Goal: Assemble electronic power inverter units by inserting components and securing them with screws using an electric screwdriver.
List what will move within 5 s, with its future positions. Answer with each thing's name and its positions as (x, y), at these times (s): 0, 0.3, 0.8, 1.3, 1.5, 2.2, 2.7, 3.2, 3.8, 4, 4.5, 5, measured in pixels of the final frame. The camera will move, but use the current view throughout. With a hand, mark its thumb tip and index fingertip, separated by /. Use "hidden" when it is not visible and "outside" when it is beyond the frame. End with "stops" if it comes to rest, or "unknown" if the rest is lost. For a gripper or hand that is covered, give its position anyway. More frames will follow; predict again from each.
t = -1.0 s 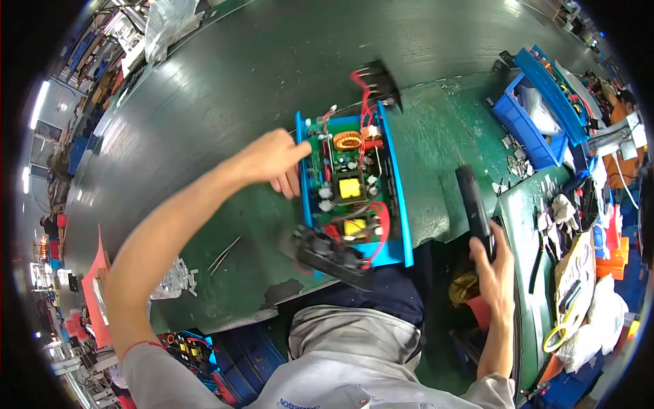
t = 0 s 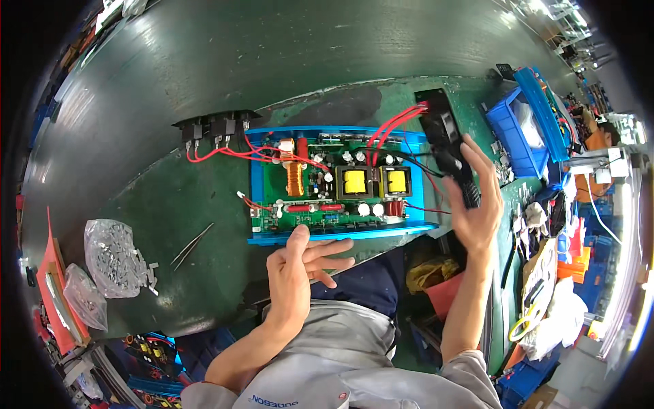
blue inverter chassis with circuit board: (337, 186) (339, 169) stops
black electric screwdriver: (461, 178) (465, 182) (430, 180) (430, 180) (430, 180) (430, 180) (430, 180) (472, 189) (422, 268) (391, 279) (399, 268) (402, 278)
metal tweezers: (192, 246) (192, 246) (198, 243) (182, 283) (177, 298) (154, 288) (275, 235) (299, 218) (317, 179) (321, 179) (328, 168) (348, 211)
small silver clamp piece: hidden hidden hidden hidden hidden hidden (345, 245) (346, 218) hidden hidden hidden hidden
left hand: (296, 225)/(332, 242) (259, 248)/(290, 258) (184, 262)/(178, 259) (189, 293)/(181, 280) (174, 299)/(173, 287) (172, 282)/(171, 277) (278, 241)/(275, 220) (310, 220)/(305, 210) (329, 177)/(324, 162) (333, 177)/(328, 162) (334, 171)/(331, 159) (354, 210)/(360, 200)
right hand: (450, 181)/(461, 147) (457, 208)/(471, 193) (415, 216)/(411, 209) (137, 254)/(131, 248) (128, 266)/(130, 260) (144, 266)/(136, 255) (359, 242)/(349, 234) (467, 200)/(481, 188) (389, 309)/(388, 284) (372, 309)/(372, 288) (387, 292)/(374, 279) (409, 283)/(362, 309)

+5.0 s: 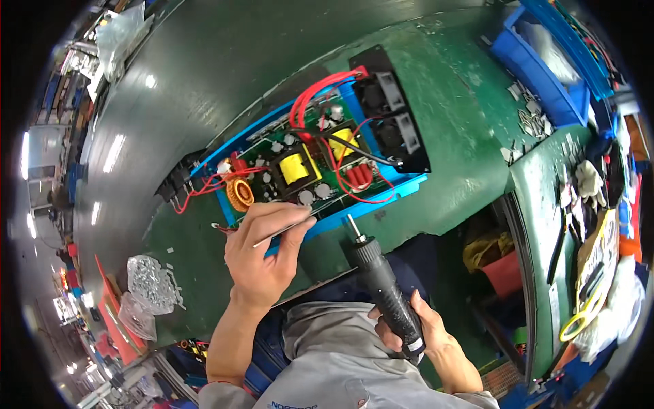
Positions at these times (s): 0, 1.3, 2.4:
black electric screwdriver: (386, 291) (377, 284) (349, 297)
metal tweezers: (294, 223) (338, 263) (187, 265)
left hand: (305, 219)/(298, 211) (319, 232)/(326, 204) (145, 229)/(149, 221)
right hand: (418, 287)/(364, 316) (412, 299)/(374, 309) (374, 309)/(360, 290)

